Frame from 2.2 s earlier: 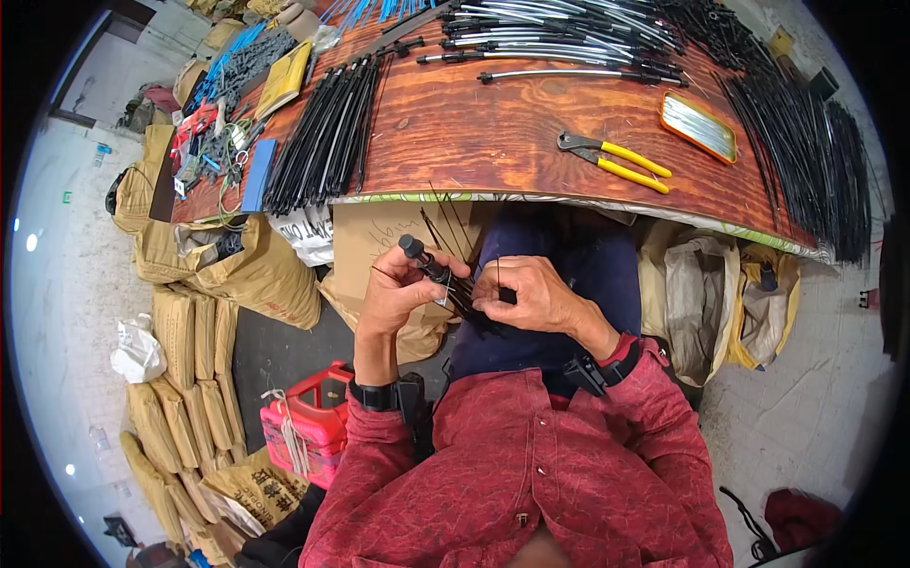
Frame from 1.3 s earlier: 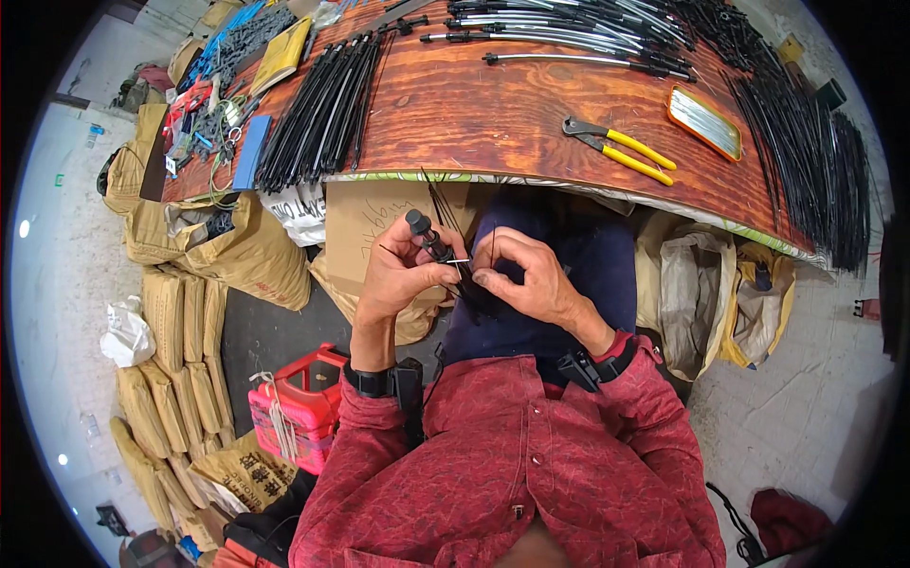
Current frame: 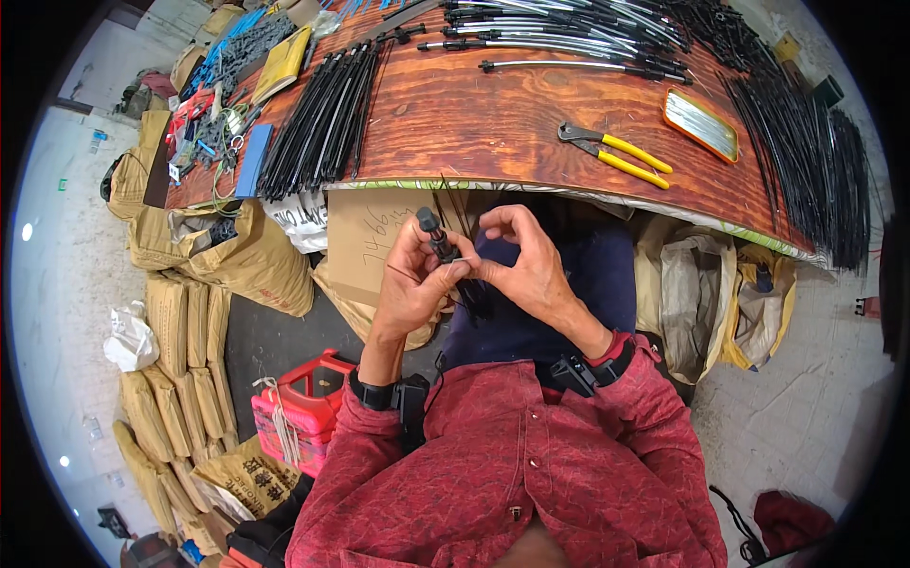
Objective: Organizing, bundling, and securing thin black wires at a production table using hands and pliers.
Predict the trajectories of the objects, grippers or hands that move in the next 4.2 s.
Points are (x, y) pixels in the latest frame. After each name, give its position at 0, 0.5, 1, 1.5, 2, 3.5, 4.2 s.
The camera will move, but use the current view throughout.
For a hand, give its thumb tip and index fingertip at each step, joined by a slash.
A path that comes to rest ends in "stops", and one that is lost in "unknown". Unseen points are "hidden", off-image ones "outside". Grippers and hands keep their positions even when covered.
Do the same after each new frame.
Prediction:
black umbrella frame with shaft and ribs: (454, 263) (461, 255) (467, 251) (476, 243) (482, 234) (466, 241) (473, 242)
yellow-handled pliers: (610, 149) (610, 149) (610, 149) (610, 149) (610, 149) (538, 267) (537, 268)
left hand: (466, 266)/(446, 235) (470, 264)/(443, 215) (475, 250)/(483, 224) (488, 254)/(502, 245) (501, 242)/(500, 234) (469, 246)/(496, 207) (476, 254)/(502, 237)
right hand: (465, 263)/(488, 220) (481, 263)/(455, 250) (483, 264)/(462, 276) (484, 267)/(477, 261) (499, 261)/(508, 221) (540, 290)/(549, 299) (536, 294)/(558, 285)

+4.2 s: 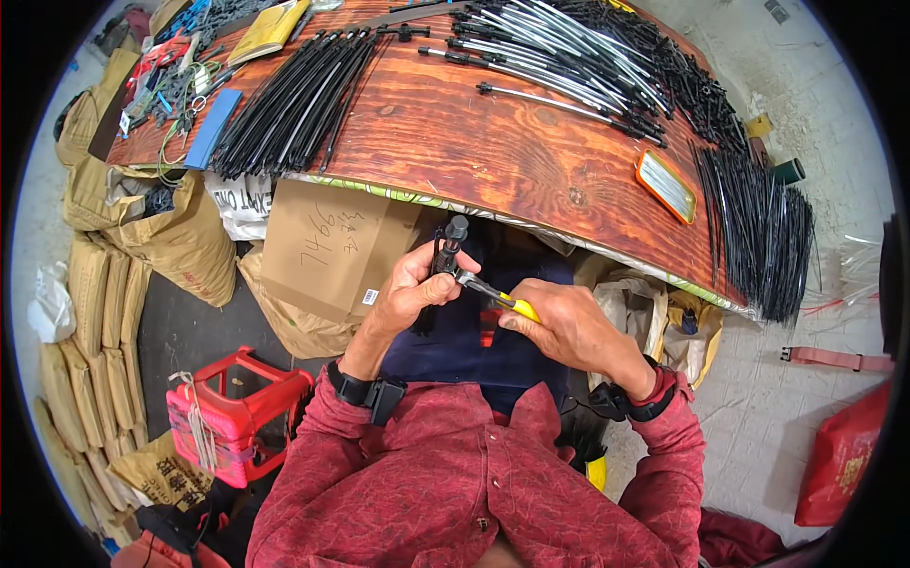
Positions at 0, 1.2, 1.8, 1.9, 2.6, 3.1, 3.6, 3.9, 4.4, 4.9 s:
black umbrella frame with shaft and ribs: (444, 264) (441, 263) (444, 272) (444, 276) (453, 260) (465, 259) (474, 256) (484, 260) (473, 241) (391, 154)
yellow-handled pliers: (506, 300) (501, 315) (501, 326) (500, 330) (508, 299) (521, 300) (536, 294) (542, 297) (539, 267) (617, 205)
left hand: (449, 278)/(470, 263) (449, 276)/(469, 253) (446, 295)/(468, 269) (447, 295)/(469, 271) (460, 277)/(474, 252) (470, 280)/(483, 256) (482, 275)/(495, 250) (491, 280)/(499, 255) (475, 277)/(481, 249) (395, 190)/(395, 164)
right hand: (503, 324)/(521, 317) (529, 315)/(511, 369) (524, 339)/(512, 390) (522, 340)/(506, 388) (514, 320)/(513, 297) (518, 316)/(526, 318) (536, 310)/(549, 310) (541, 311)/(557, 311) (539, 285)/(552, 285) (614, 231)/(636, 208)

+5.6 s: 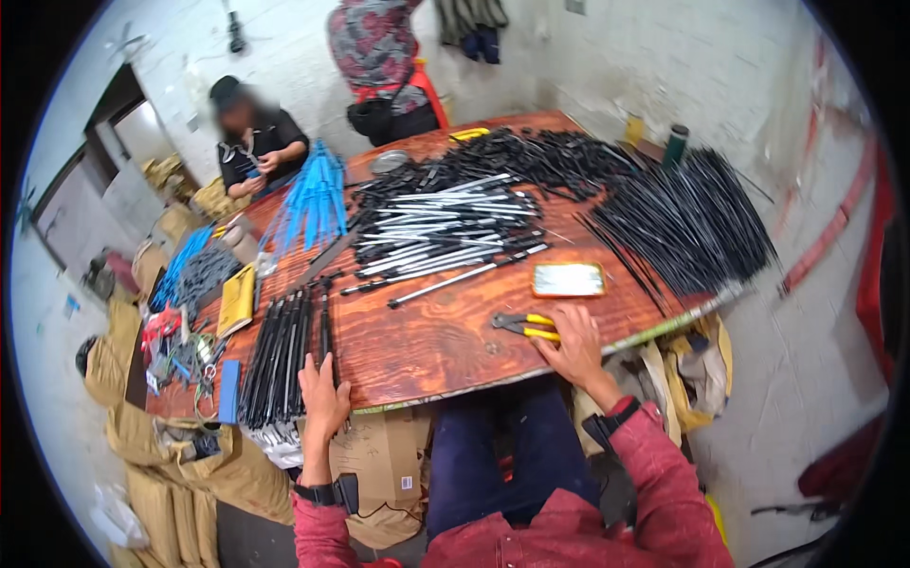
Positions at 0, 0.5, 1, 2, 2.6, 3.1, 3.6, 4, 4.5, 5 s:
bundle of thin black wire ribs: hidden hidden hidden hidden hidden (631, 227) (629, 223) (637, 216) (645, 214) (672, 192)
left hand: (345, 387)/(328, 355) (443, 361)/(442, 347) (438, 352)/(441, 347) stops
right hand: (536, 341)/(545, 312) (545, 330)/(548, 311) (622, 274)/(629, 262) (634, 251)/(639, 243) (619, 255)/(627, 250) (627, 231)/(638, 230) (622, 223)/(636, 218) (630, 219)/(638, 214) (637, 211)/(641, 206) (671, 201)/(676, 190)

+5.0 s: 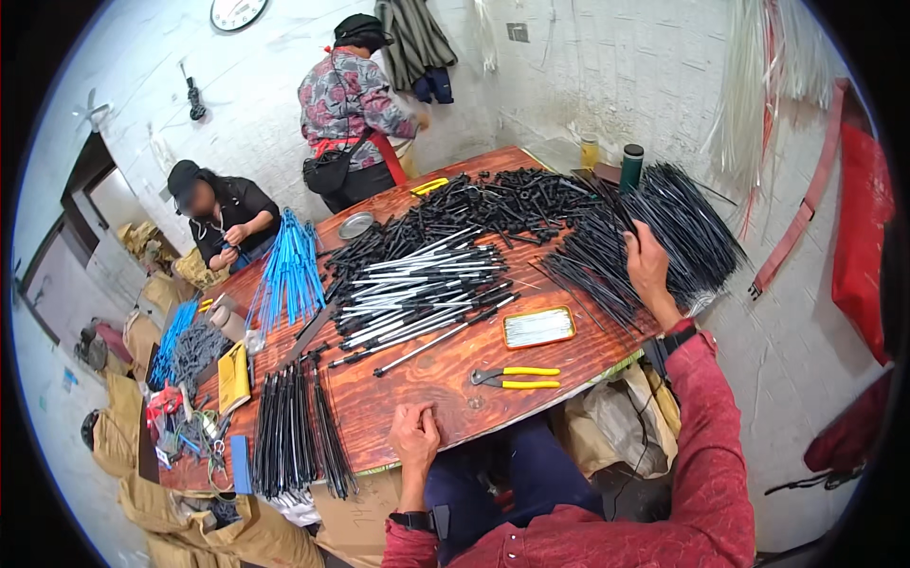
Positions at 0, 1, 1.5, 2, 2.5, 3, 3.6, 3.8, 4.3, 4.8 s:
bundle of thin black wire ribs: (628, 224) (479, 375) (469, 376) (444, 373) (425, 390) (440, 381) (429, 380) (401, 391) (376, 375) (385, 382)
left hand: (427, 410)/(429, 406) (419, 364)/(434, 356) (407, 370)/(425, 376) (380, 369)/(399, 372) (357, 384)/(370, 387) (396, 383)/(413, 380) (363, 387)/(376, 387) (307, 386)/(322, 382) (367, 346)/(379, 350) (380, 365)/(392, 368)
right hand: (629, 233)/(632, 221) (470, 385)/(470, 372) (530, 333)/(546, 333) (562, 293)/(566, 293) (585, 302)/(592, 297) (411, 397)/(402, 387) (434, 349)/(425, 359) (473, 356)/(464, 360) (492, 393)/(492, 389) (516, 376)/(514, 369)

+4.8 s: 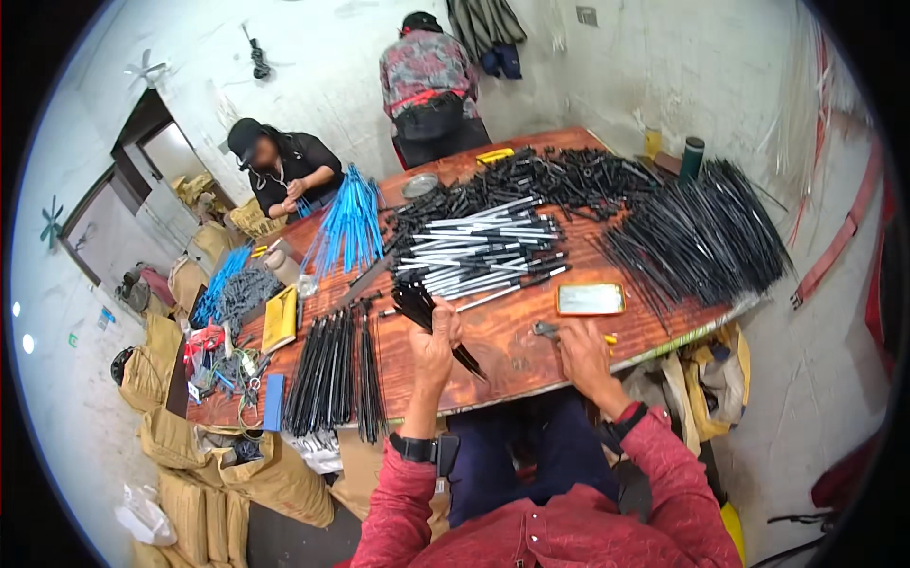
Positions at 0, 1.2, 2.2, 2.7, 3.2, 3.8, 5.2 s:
bundle of thin black wire ribs: (438, 327) (506, 384) (497, 389) (484, 391) (461, 365) (464, 329) (457, 338)
left hand: (436, 309)/(447, 315) (448, 374)/(435, 356) (506, 391)/(506, 406) (492, 401)/(493, 409) (490, 390)/(500, 385) (457, 321)/(469, 306) (475, 350)/(480, 330)
right hand: (562, 344)/(560, 337) (542, 435)/(538, 454) (540, 430)/(532, 455) (566, 416)/(552, 431) (536, 431)/(528, 426) (526, 404)/(523, 408) (501, 385)/(498, 378)

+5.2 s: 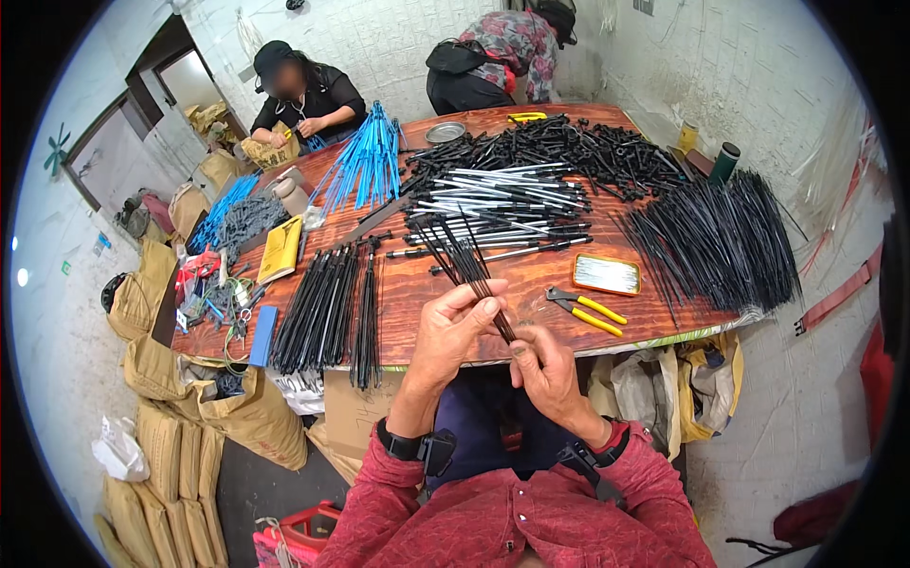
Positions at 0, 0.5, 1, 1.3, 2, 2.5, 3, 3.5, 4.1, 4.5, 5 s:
bundle of thin black wire ribs: (475, 287) (480, 295) (489, 298) (492, 298) (493, 295) (489, 301) (486, 302) (483, 309) (487, 303) stops
left hand: (495, 302)/(500, 283) (490, 309)/(491, 285) (496, 308)/(494, 287) (499, 308)/(497, 287) (499, 304)/(499, 290) (496, 300)/(498, 291) (495, 301)/(495, 294) (485, 300)/(483, 293) (489, 300)/(488, 293) (491, 299)/(490, 291) (495, 295)/(496, 288)
right hand: (513, 345)/(510, 336) (516, 343)/(519, 343) (521, 342)/(525, 343) (522, 341)/(527, 345) (526, 340)/(530, 342) (522, 341)/(528, 345) (518, 345)/(526, 348) (596, 328)/(602, 330) (668, 278)/(672, 285) (648, 279)/(657, 281) (677, 254)/(677, 257)

